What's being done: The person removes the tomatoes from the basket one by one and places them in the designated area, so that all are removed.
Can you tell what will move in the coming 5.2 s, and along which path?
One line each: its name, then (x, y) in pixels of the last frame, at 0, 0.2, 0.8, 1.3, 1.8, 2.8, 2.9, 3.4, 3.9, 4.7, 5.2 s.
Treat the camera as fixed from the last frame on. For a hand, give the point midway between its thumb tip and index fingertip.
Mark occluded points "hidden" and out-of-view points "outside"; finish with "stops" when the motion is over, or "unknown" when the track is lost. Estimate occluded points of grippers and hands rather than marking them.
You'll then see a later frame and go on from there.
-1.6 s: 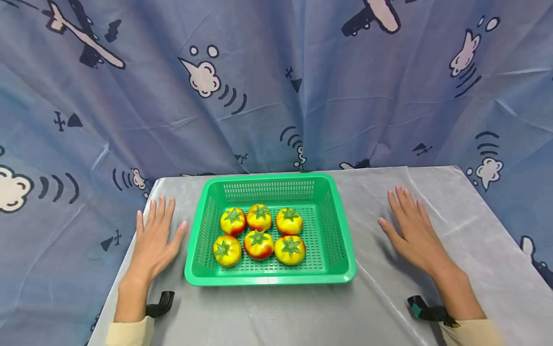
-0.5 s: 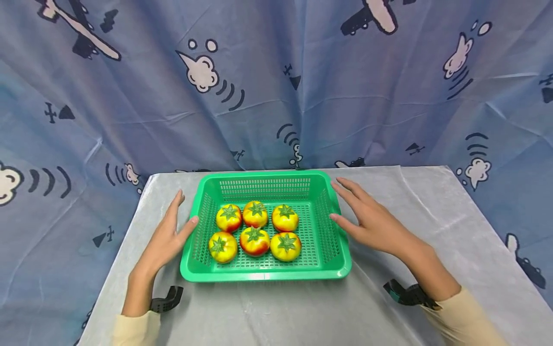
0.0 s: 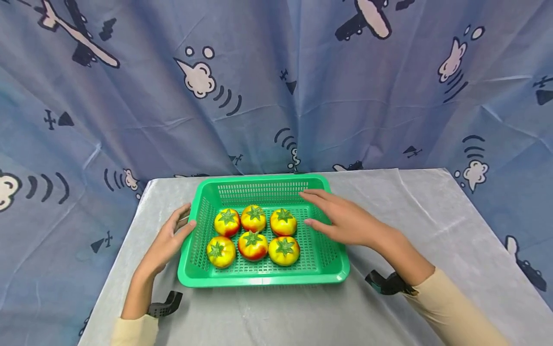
yellow-red tomato: (283, 222) (283, 222) (283, 222) (281, 223) (279, 222) (289, 212) (292, 211) (303, 205) (321, 200) (355, 194) (350, 200)
right hand: (312, 208) (304, 210) (283, 212) (284, 219) (280, 221) (292, 212) (295, 211) (306, 206) (324, 200) (360, 191) (354, 197)

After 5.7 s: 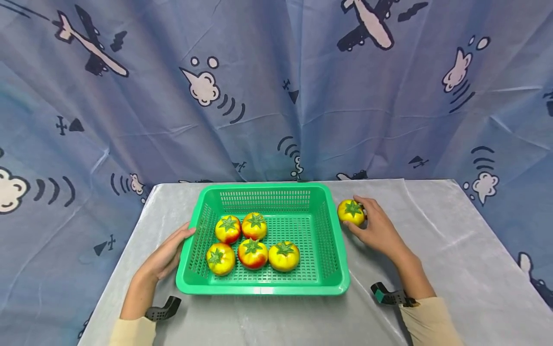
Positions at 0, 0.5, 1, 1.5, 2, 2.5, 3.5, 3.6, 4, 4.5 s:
right hand: (360, 210) (359, 212) (359, 212) (359, 212) (358, 210) (360, 208) (332, 204) (328, 205) (308, 216) (287, 231)

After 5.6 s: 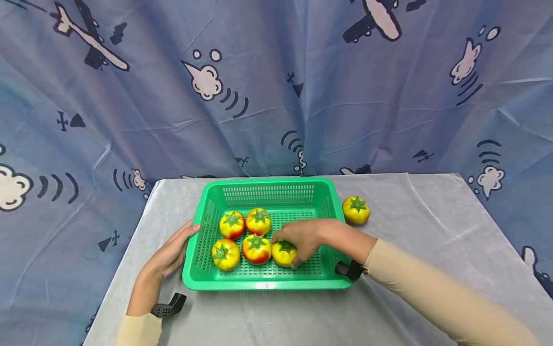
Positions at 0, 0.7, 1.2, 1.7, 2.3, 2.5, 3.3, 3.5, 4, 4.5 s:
yellow-red tomato: (286, 253) (293, 247) (296, 236) (304, 226) (324, 218) (328, 219) (353, 211) (358, 210) (375, 205) (383, 206)
right hand: (293, 256) (301, 249) (302, 238) (310, 228) (332, 219) (336, 218) (360, 211) (367, 209) (381, 205) (391, 205)

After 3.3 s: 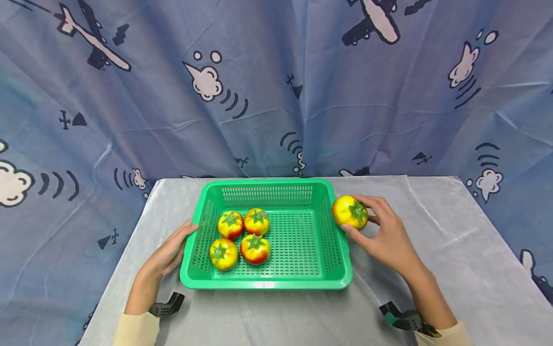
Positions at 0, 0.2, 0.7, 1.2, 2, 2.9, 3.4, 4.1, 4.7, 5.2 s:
yellow-red tomato: (350, 212) (356, 211) (373, 207) (381, 208) (384, 213) (381, 213) stops
right hand: (358, 212) (364, 210) (378, 206) (389, 207) (390, 210) (387, 210) (389, 210) (388, 207) (371, 203) (335, 205)

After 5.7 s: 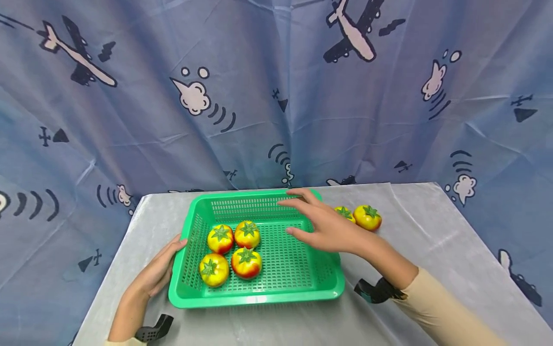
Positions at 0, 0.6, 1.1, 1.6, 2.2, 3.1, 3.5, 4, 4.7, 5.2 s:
yellow-red tomato: (246, 262) (246, 262) (246, 262) (247, 262) (244, 265) (246, 265) (253, 258) (263, 249) (287, 235) (313, 224)
right hand: (292, 217) (269, 237) (253, 256) (254, 261) (252, 267) (252, 267) (258, 261) (269, 255) (294, 237) (319, 224)

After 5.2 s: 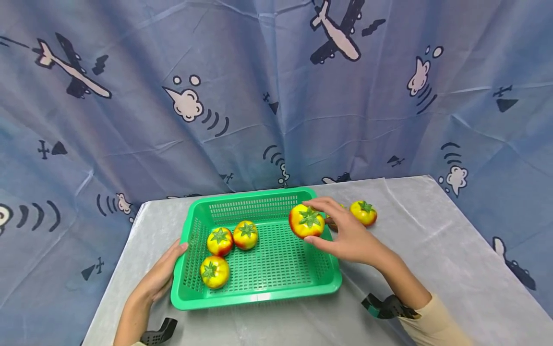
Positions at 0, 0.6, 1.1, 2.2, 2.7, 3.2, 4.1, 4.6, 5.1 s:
yellow-red tomato: (307, 221) (332, 216) (352, 206) (379, 199) (386, 202) (391, 204) (389, 212) stops
right hand: (313, 221) (339, 214) (360, 206) (387, 197) (394, 197) (399, 200) (397, 208) stops

